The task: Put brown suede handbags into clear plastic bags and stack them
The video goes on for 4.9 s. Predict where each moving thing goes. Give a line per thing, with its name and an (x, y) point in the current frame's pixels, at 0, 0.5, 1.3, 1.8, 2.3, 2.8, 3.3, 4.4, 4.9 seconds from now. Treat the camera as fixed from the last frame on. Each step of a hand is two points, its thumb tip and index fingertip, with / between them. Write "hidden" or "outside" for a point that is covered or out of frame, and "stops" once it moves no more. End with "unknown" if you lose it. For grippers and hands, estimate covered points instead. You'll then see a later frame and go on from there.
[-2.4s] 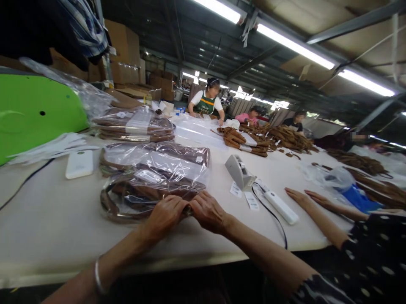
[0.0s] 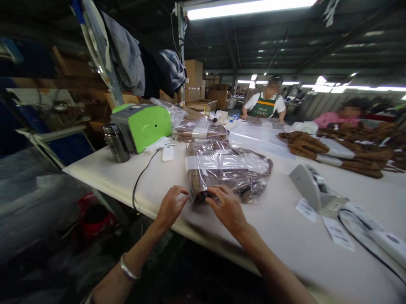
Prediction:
brown suede handbag in clear plastic bag: (225, 171) (223, 172) (223, 171) (224, 170) (228, 169) (234, 167) (237, 167) (241, 171) (238, 171)
left hand: (187, 195)/(188, 192) (191, 208)/(197, 201) (195, 193)/(190, 188) (201, 195)/(200, 199) (209, 196)/(214, 195) (227, 186)/(237, 177) (235, 188)/(247, 186) (243, 208)/(245, 204) unknown
right hand: (210, 198)/(208, 191) (203, 199)/(198, 199) (203, 200)/(199, 194) (206, 192)/(201, 189) (211, 200)/(208, 190) (245, 189)/(243, 177) (248, 196)/(251, 182) (253, 209)/(246, 204) (332, 179)/(328, 178)

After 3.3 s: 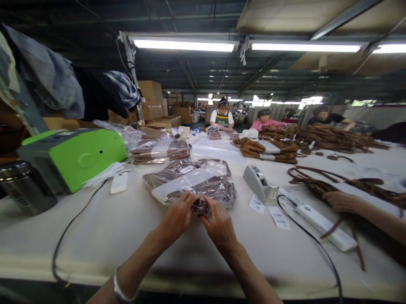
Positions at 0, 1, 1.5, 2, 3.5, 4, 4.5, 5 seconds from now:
left hand: (190, 207)/(201, 202) (200, 227)/(203, 221) unknown
right hand: (204, 212)/(204, 197) (211, 224)/(204, 221) (265, 174)/(263, 174) (266, 179)/(270, 178) unknown

